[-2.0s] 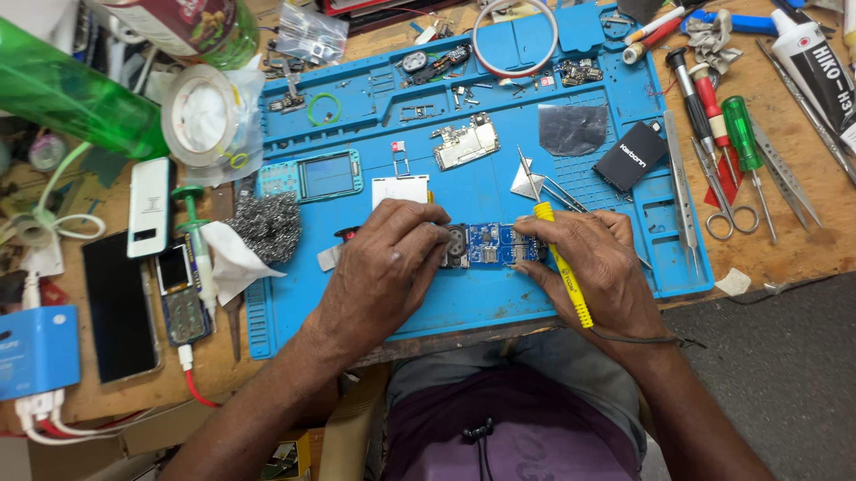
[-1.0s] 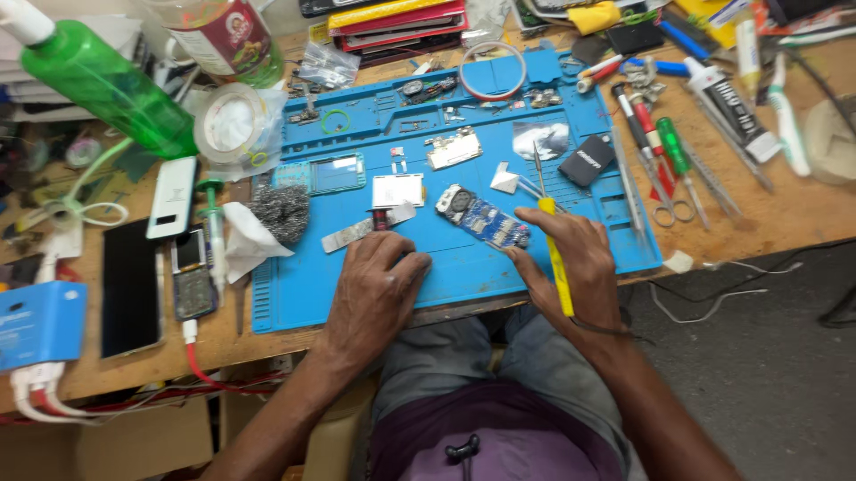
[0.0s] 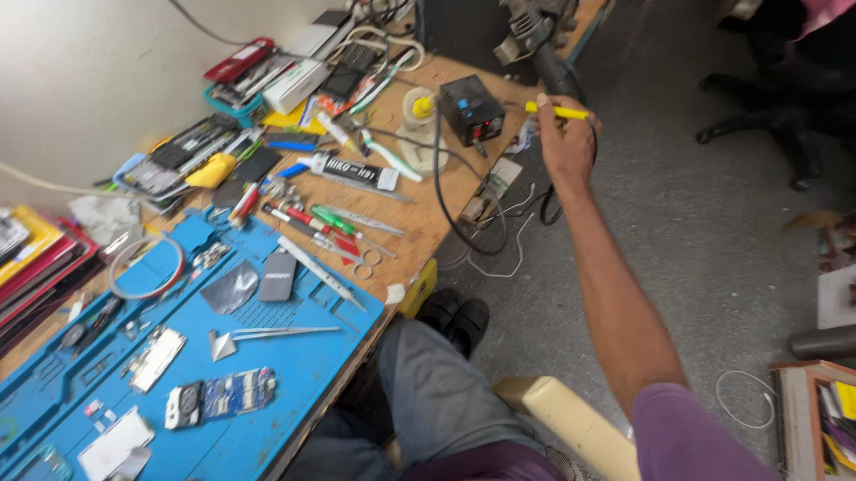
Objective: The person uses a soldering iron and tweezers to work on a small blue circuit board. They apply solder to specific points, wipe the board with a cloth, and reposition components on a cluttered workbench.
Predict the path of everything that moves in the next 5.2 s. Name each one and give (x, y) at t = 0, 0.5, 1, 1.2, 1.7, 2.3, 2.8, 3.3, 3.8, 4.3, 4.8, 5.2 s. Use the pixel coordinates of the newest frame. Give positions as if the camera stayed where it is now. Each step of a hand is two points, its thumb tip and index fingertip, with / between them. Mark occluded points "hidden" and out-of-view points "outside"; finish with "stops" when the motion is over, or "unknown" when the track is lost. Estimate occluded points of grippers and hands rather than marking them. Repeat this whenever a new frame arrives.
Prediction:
small yellow soldering iron: (556, 111) (525, 108) (477, 117) hidden hidden hidden hidden hidden hidden hidden hidden hidden
long silver tweezers: (321, 271) (321, 271) (330, 259) (333, 255) (319, 404) (284, 437) (288, 406) (285, 403) (285, 427) stops
left hand: (190, 449)/(176, 445) outside/(191, 478) outside outside outside outside (207, 469)/(176, 434) (209, 461)/(167, 444) (217, 457)/(175, 454) (212, 460)/(190, 465) (209, 454)/(204, 451) (203, 448)/(207, 445)
right hand: (545, 102)/(540, 107) (510, 125)/(524, 101) (349, 302)/(347, 275) (369, 277)/(351, 251) (272, 451)/(248, 436) (235, 477)/(223, 465) (245, 448)/(234, 441) (239, 439)/(233, 427) (240, 452)/(233, 441) (241, 443)/(232, 433) (245, 439)/(239, 429) (243, 435)/(241, 423)

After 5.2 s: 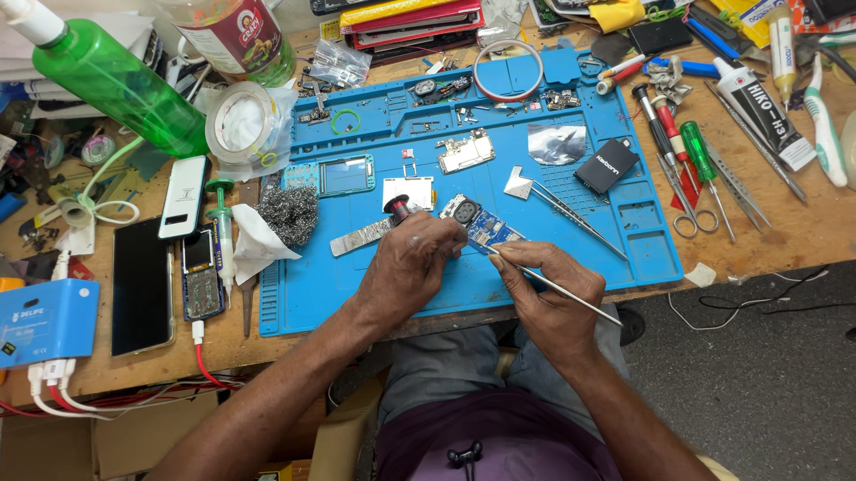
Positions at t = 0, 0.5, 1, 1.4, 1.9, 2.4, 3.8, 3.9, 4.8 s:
blue circuit board: (481, 224) (481, 224) (481, 224) (481, 224) (481, 224) (482, 241) (482, 260) (481, 259) (498, 239)
long silver tweezers: (554, 286) (559, 283) (564, 281) (639, 253) (591, 206) stops
left hand: (458, 241)/(463, 242) (466, 246)/(466, 239) (465, 243)/(464, 245) (461, 246)/(465, 230) (340, 236)/(357, 210) (388, 274)/(395, 224) (458, 248)/(457, 222) (445, 248)/(447, 210) (481, 259)/(483, 205)
right hand: (496, 261)/(503, 251) (500, 259)/(507, 249) (503, 255)/(511, 245) (589, 228)/(590, 223) (569, 239)/(580, 205) (517, 271)/(524, 224) (498, 191)/(502, 179) (510, 223)/(507, 194) (502, 304)/(544, 234)

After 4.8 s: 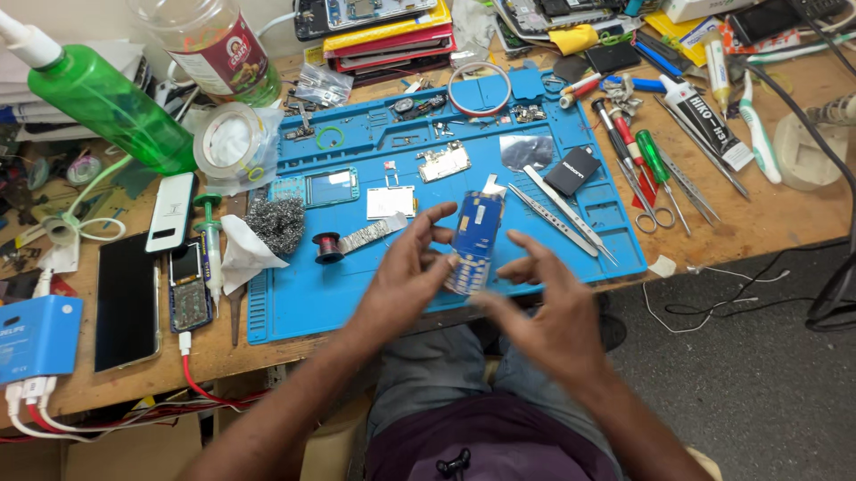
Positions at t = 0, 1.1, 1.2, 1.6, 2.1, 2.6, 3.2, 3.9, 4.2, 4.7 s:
blue circuit board: (475, 242) (454, 254) (456, 254) (452, 248) (452, 253) (459, 260) (468, 252) (476, 247) stops
white LCD panel with orange ribbon: (391, 202) (391, 202) (391, 202) (391, 202) (391, 202) (393, 214) (390, 217) (434, 251) (435, 249) (437, 256)
left hand: (460, 261)/(460, 211) (441, 285)/(441, 270) (442, 289)/(440, 274) (450, 314)/(446, 301) (447, 375)/(431, 361) (386, 222)/(392, 180) (382, 214)/(397, 185) (438, 280)/(454, 244) (434, 283)/(460, 250) (432, 285)/(460, 258)
right hand: (481, 303)/(517, 236) (496, 271)/(491, 246) (498, 274)/(492, 251) (499, 273)/(493, 250) (500, 270)/(493, 242) (511, 240)/(508, 210) (502, 273)/(494, 221) (504, 264)/(500, 233) (505, 262)/(502, 231) (497, 276)/(490, 236)

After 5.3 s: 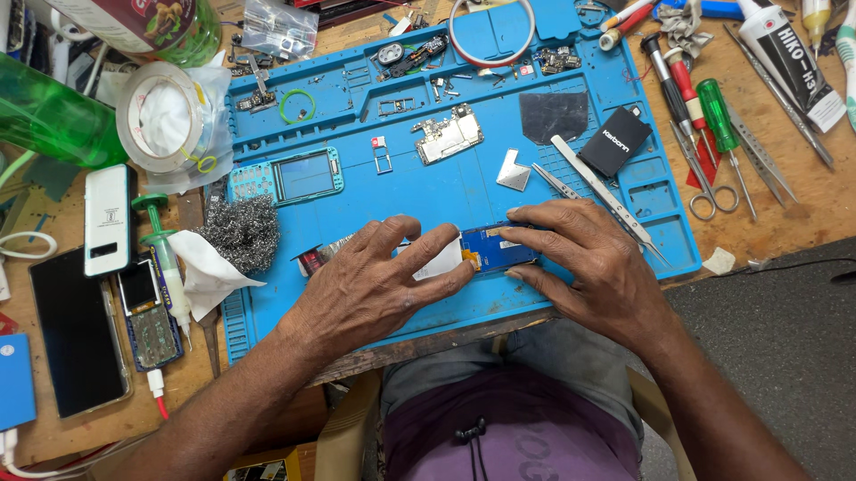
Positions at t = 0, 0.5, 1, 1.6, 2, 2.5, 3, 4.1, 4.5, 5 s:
white LCD panel with orange ribbon: (439, 259) (439, 259) (439, 260) (439, 257) (439, 257) (438, 256) (438, 257) (437, 254) (437, 250) (447, 241)
left hand: (427, 281)/(470, 268) (427, 284)/(470, 271) (431, 285)/(471, 269) (431, 285)/(469, 269) (431, 286)/(469, 268) (431, 285)/(468, 266) (431, 288)/(467, 267) (429, 286)/(464, 267) (444, 282)/(483, 255) (449, 276)/(485, 246)
right hand: (514, 279)/(503, 235) (515, 280)/(505, 244) (515, 282)/(505, 246) (512, 279)/(503, 249) (514, 276)/(502, 248) (512, 273)/(500, 248) (512, 276)/(499, 251) (511, 274)/(498, 247) (707, 294)/(740, 268) outside

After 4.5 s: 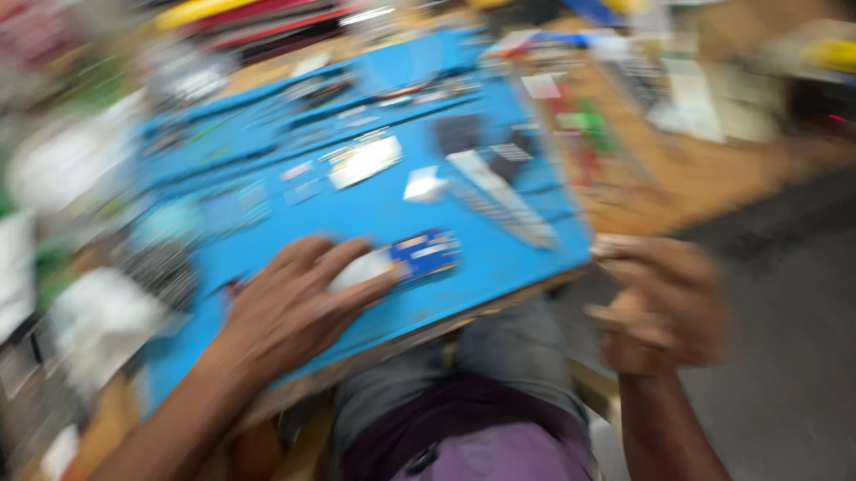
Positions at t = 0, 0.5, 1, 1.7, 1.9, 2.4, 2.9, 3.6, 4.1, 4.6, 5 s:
large yellow soldering iron: (832, 56) (832, 56) (777, 116) (696, 203) (637, 222) (611, 255) (609, 256) (598, 255) stops
left hand: (375, 299)/(407, 268) (382, 293)/(411, 259) (383, 300)/(407, 275) (364, 302)/(391, 279) stops
right hand: (595, 269)/(613, 241) outside (497, 235)/(501, 216) (605, 235)/(591, 215) (601, 240)/(579, 213) (551, 267)/(529, 241) (543, 265)/(522, 243) (528, 266)/(508, 241) (534, 274)/(510, 254) (539, 271)/(513, 254) (532, 279)/(504, 262)

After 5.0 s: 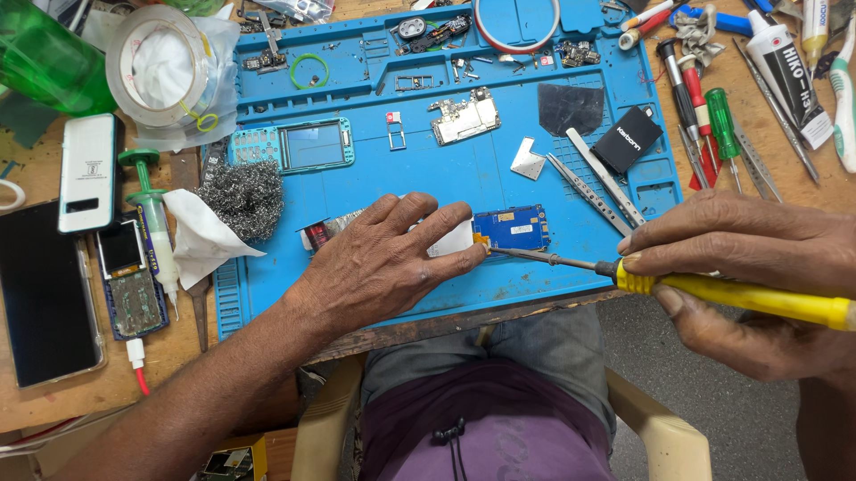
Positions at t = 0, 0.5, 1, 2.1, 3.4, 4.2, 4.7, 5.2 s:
blue circuit board: (506, 230) (506, 230) (506, 230) (506, 230) (506, 230) (506, 230) (484, 225) (444, 207)
large yellow soldering iron: (698, 286) (698, 285) (697, 284) (697, 285) (698, 282) (706, 276) (830, 314) (806, 341)
white LCD panel with orange ribbon: (451, 238) (451, 237) (451, 237) (453, 237) (451, 234) (456, 238) (433, 227) (400, 212)
left hand: (440, 262)/(477, 249) (441, 262)/(480, 250) (441, 262)/(479, 248) (445, 263)/(480, 248) (445, 263)/(477, 238) (461, 267)/(474, 228) (434, 243)/(442, 197) (422, 222)/(421, 203)
right hand: (656, 287)/(633, 261) (657, 283)/(637, 258) (655, 284)/(637, 256) (652, 285)/(635, 258) (659, 276)/(639, 249) (674, 273)/(650, 244) (796, 325)/(799, 282) (782, 345)/(796, 305)

